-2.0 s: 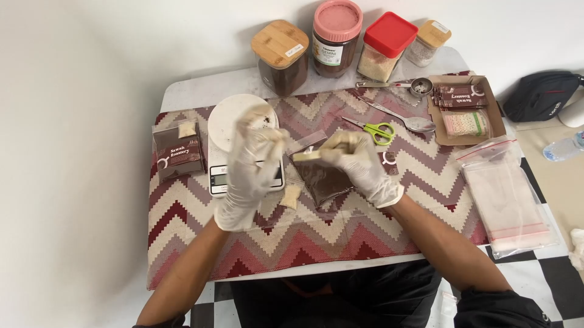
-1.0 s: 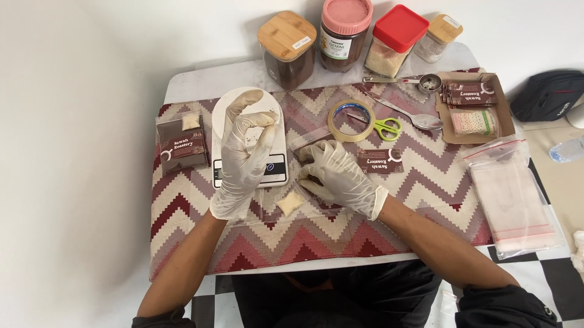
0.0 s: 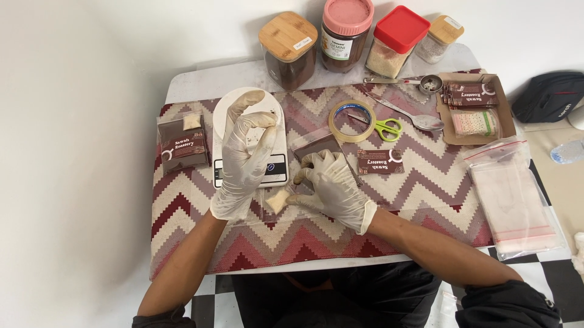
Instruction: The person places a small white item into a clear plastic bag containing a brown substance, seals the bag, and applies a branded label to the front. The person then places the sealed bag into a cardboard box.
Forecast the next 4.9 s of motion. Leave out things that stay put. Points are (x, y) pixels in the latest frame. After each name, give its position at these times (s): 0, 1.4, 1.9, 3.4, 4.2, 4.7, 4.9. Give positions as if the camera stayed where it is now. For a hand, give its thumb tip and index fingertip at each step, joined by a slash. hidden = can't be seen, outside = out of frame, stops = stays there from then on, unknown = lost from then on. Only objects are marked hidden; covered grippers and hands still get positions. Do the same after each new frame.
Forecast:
small white sachet: (278, 200) (306, 167) (324, 165) (323, 164) (317, 169) (340, 134) (338, 137)
left hand: (278, 125)/(275, 121) (286, 137)/(286, 131) (292, 142)/(292, 135) (311, 159)/(311, 152) (308, 150)/(306, 149) (286, 133)/(279, 115) (303, 150)/(298, 133)
right hand: (286, 204)/(299, 183) (314, 161)/(314, 168) (326, 142)/(321, 147) (315, 177)/(307, 166) (307, 174)/(305, 176) (338, 126)/(331, 131) (341, 130)/(340, 130)

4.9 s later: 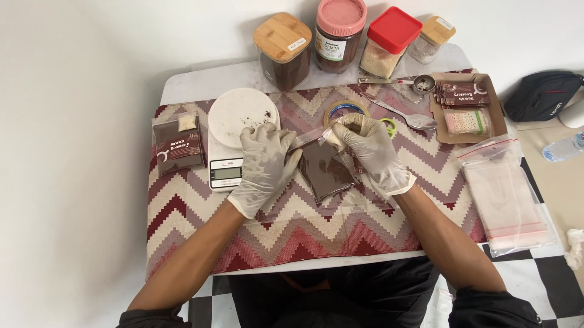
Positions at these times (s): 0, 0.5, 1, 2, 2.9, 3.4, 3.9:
small white sachet: (332, 138) (326, 144) (327, 143) (319, 152) (314, 159) stops
clear bag of brown powder: (323, 168) (325, 173) (317, 165) (313, 169) (306, 172) stops
left hand: (299, 151)/(294, 134) (294, 144)/(296, 143) (295, 138)/(304, 138) (308, 144)/(294, 133) (306, 150)/(292, 124) stops
right hand: (336, 130)/(335, 130) (327, 136)/(329, 131) (327, 129)/(332, 126) (317, 143)/(335, 134) (313, 149)/(325, 133) (313, 151)/(330, 137) (310, 149)/(321, 144)

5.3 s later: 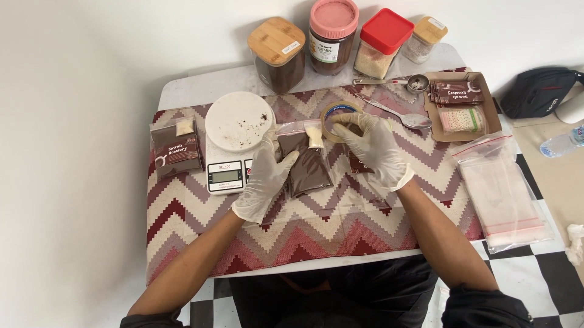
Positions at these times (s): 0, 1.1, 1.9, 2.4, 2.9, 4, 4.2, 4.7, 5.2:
roll of clear tape: (343, 121) (314, 144) (305, 134) (306, 138) (282, 171) (288, 162) (289, 164) (291, 167) (285, 159)
green-handled scissors: (368, 125) (368, 125) (368, 125) (368, 125) (367, 125) (320, 149) (315, 157) (315, 157) (353, 119)
left hand: (299, 146)/(280, 126) (299, 145)/(293, 119) (289, 138)/(290, 135) (289, 142)/(290, 138) (291, 149)/(290, 144) (281, 139)/(279, 133) (283, 141)/(281, 135) (288, 143)/(286, 137) (274, 134)/(273, 127)
right hand: (332, 128)/(329, 121) (332, 154)/(327, 149) (314, 156)/(317, 147) (308, 162)/(311, 155) (375, 138)/(374, 123) (329, 167)/(326, 144) (324, 170)/(319, 146) (327, 161)/(324, 143) (364, 124)/(360, 118)

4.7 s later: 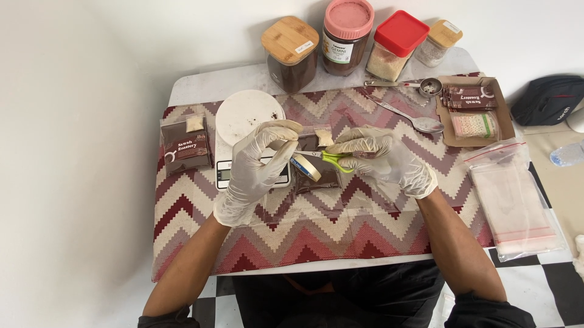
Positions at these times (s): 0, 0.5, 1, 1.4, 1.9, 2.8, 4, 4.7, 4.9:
roll of clear tape: (304, 167) (299, 158) (307, 151) (322, 131) (313, 159) (372, 123) stops
green-handled scissors: (328, 158) (365, 120) (370, 119) stops
maroon branded label: (382, 159) (382, 159) (382, 159) (382, 159) (382, 159) (381, 161) (328, 170) (326, 178) (326, 183)
left hand: (301, 143)/(300, 136) (288, 132)/(286, 125) (298, 138)/(296, 132) (316, 162)/(313, 149) (296, 146)/(298, 138) (287, 129)/(285, 123) (315, 150)/(312, 147) stops
right hand: (338, 162)/(335, 144) (375, 126)/(371, 119) (301, 160)/(299, 148) (318, 154)/(313, 143) (313, 169)/(322, 181) (361, 142)/(375, 140) (314, 176)/(309, 155) (305, 169)/(295, 163) (312, 168)/(301, 176)

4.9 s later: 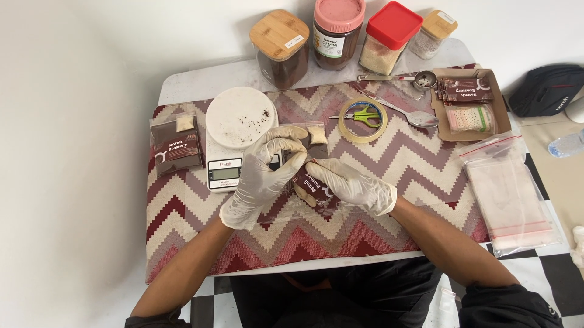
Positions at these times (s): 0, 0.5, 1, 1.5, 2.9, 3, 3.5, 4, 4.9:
roll of clear tape: (362, 120) (362, 120) (362, 120) (362, 120) (361, 117) (359, 117) (303, 157) (313, 147) (288, 178)
maroon branded label: (315, 185) (331, 175) (359, 157) (353, 165) (356, 173) stops
left hand: (308, 152)/(305, 148) (259, 123)/(245, 117) (287, 137)/(273, 124) (297, 145)/(289, 132) (309, 152)/(303, 136) (305, 151)/(299, 129) (306, 158)/(305, 141) (299, 150)/(299, 142) (291, 147)/(289, 139)
right hand: (304, 167)/(293, 175) (313, 160)/(316, 184) (347, 167)/(364, 158) (334, 156)/(354, 163) (357, 140)/(363, 130) (361, 136)/(366, 127) (314, 171)/(314, 158) (308, 161)/(314, 157) (362, 129)/(359, 114)

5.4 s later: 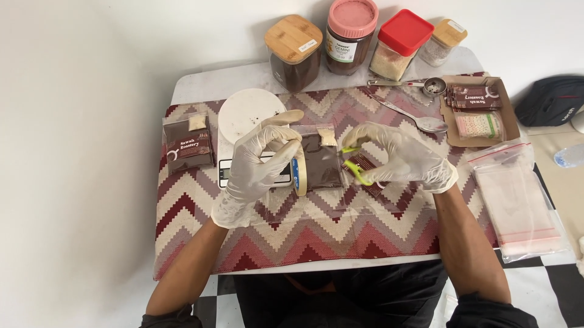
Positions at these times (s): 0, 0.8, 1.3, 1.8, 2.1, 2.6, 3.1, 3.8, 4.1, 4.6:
roll of clear tape: (299, 173) (303, 176) (305, 166) (315, 162) (320, 148) (319, 154) (371, 120) stops
green-handled scissors: (349, 161) (335, 162) (381, 121) (394, 126) stops
maroon branded label: (367, 173) (367, 173) (367, 173) (367, 173) (367, 173) (367, 173) (367, 173) (369, 173) (344, 171) (346, 170)
left hand: (302, 145)/(301, 137) (309, 151)/(310, 143) (301, 144)/(301, 135) (307, 146)/(307, 140) (318, 152)/(319, 143) (307, 140)/(307, 134) (292, 129)/(289, 120) (296, 132)/(295, 126) (323, 151)/(319, 145) (326, 159)/(323, 146)
right hand: (348, 182)/(339, 144) (346, 173)/(341, 157) (381, 134)/(379, 120) (333, 150)/(328, 140) (320, 150)/(317, 161) (323, 159)/(326, 168) (365, 136)/(365, 120) (360, 170)/(363, 160) (345, 170)/(351, 160) (346, 168)/(351, 159)

